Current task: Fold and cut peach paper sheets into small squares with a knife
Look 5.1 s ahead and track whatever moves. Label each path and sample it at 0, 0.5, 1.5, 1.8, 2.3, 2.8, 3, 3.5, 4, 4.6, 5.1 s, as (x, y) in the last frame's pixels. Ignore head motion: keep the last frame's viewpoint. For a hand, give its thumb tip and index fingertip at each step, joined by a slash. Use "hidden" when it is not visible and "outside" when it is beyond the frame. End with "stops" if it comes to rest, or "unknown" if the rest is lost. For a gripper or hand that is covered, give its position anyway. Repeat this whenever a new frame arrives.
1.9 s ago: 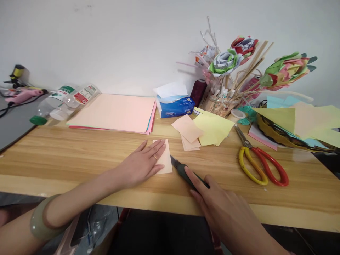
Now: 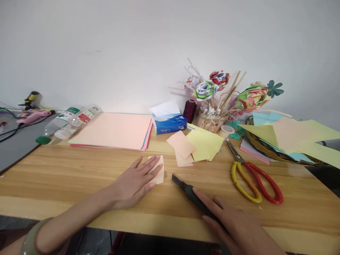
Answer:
dark green utility knife: (195, 198) (194, 202) (193, 195) (195, 194) (189, 196) (183, 206) (183, 204) (182, 203) (180, 202) (181, 195) (181, 179)
small peach paper strip: (156, 170) (156, 168) (154, 179) (150, 166) (157, 157) (156, 164) stops
left hand: (154, 184)/(164, 166) (154, 178)/(164, 166) (151, 191)/(162, 177) (152, 163)/(154, 154) (147, 165)/(157, 161) (154, 182)/(160, 165) (153, 181)/(159, 165) (153, 178)/(152, 170) (156, 173)/(164, 164) (156, 173)/(165, 166) (156, 172)/(163, 150)
right hand: (208, 214)/(193, 190) (206, 217)/(190, 191) (201, 208)/(189, 183) (202, 206)/(191, 181) (197, 209)/(186, 184) (198, 221)/(179, 195) (197, 221)/(180, 195) (197, 218)/(180, 194) (193, 220)/(180, 192) (193, 210)/(181, 186) (188, 190)/(180, 171)

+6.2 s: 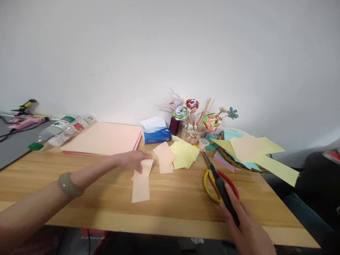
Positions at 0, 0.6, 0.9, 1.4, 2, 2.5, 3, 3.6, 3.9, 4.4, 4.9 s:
dark green utility knife: (222, 189) (217, 172) (212, 166) (209, 165) (218, 176) stops
small peach paper strip: (142, 181) (164, 153) stops
large peach paper sheet: (104, 138) (104, 138) (104, 138) (104, 138) (97, 135) (101, 134) (100, 200) (102, 204) (104, 199) (106, 197) (107, 197)
left hand: (140, 171)/(147, 164) (165, 156)/(175, 160) unknown
right hand: (225, 204)/(226, 185) (219, 178)/(221, 169) (215, 173)/(216, 162) (204, 170)/(206, 158) (164, 172)/(162, 161) (138, 166)/(134, 154) (147, 192)/(138, 193) (111, 229)/(117, 200) (117, 220)/(122, 191) (118, 213)/(123, 188) (118, 214)/(123, 188)

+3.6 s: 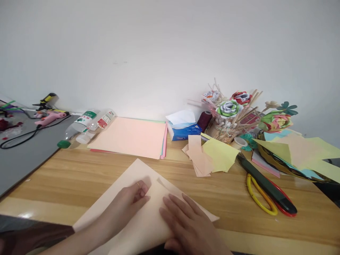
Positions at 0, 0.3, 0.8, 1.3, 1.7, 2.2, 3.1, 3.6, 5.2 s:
large peach paper sheet: (144, 212) (145, 206) (145, 204) (146, 203) (145, 202) (144, 203) (148, 201) (151, 198) (146, 203)
left hand: (148, 193)/(144, 197) (143, 187)/(153, 176) (146, 184)/(154, 178) (147, 184)/(154, 178) (147, 181)/(153, 175) (147, 182)/(154, 174) (142, 196)/(155, 174) (142, 197)/(153, 174) (143, 189)/(156, 180)
right hand: (164, 246)/(162, 211) (164, 232)/(162, 199) (163, 225)/(161, 194) (162, 224)/(161, 194) (164, 214)/(161, 190) (166, 212)/(160, 189) (164, 221)/(161, 189) (180, 244)/(178, 196) (184, 250)/(184, 207)

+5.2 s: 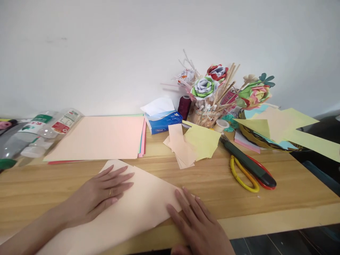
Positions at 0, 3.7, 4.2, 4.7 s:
large peach paper sheet: (123, 211) (132, 206) (134, 204) hidden
right hand: (169, 252)/(167, 205) outside/(183, 208) outside/(194, 204) (212, 235)/(221, 200)

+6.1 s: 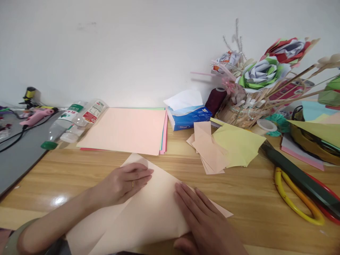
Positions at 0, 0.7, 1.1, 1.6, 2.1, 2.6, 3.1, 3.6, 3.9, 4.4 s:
large peach paper sheet: (146, 211) (147, 210) (147, 210) (146, 210) (145, 202) (145, 204) (147, 206) (142, 204) stops
left hand: (142, 185)/(155, 179) (143, 185)/(153, 182) (142, 186)/(153, 182) (146, 180)/(154, 180) (149, 173)/(158, 172) (149, 181)/(159, 170) (148, 179)/(161, 170) (148, 174)/(159, 168) (148, 176)/(160, 170) (148, 179)/(160, 172)
right hand: (175, 237)/(173, 195) (175, 233)/(174, 195) (174, 234)/(174, 196) (177, 242)/(172, 194) (191, 237)/(180, 180) (193, 242)/(183, 182) (209, 240)/(198, 187) outside/(141, 209) outside (215, 238)/(212, 191)

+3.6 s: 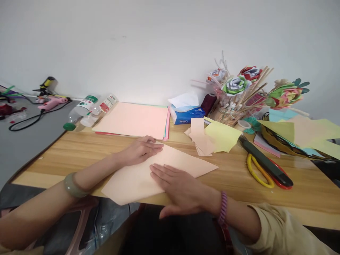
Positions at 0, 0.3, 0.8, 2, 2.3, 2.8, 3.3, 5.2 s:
large peach paper sheet: (151, 171) (154, 172) (152, 174) (166, 169) (165, 169) (164, 171) (162, 171) (163, 190)
left hand: (155, 153)/(164, 150) (155, 154)/(164, 151) (155, 156)/(165, 152) (187, 224)/(178, 187) (136, 214)/(145, 195) (129, 214)/(142, 195) (128, 216)/(140, 198) unknown
right hand: (157, 222)/(151, 175) outside/(124, 213) (203, 196)/(203, 166) (202, 203)/(198, 179) (200, 203)/(202, 179) (190, 233)/(207, 186) (206, 210)/(214, 183) (220, 212)/(218, 207)

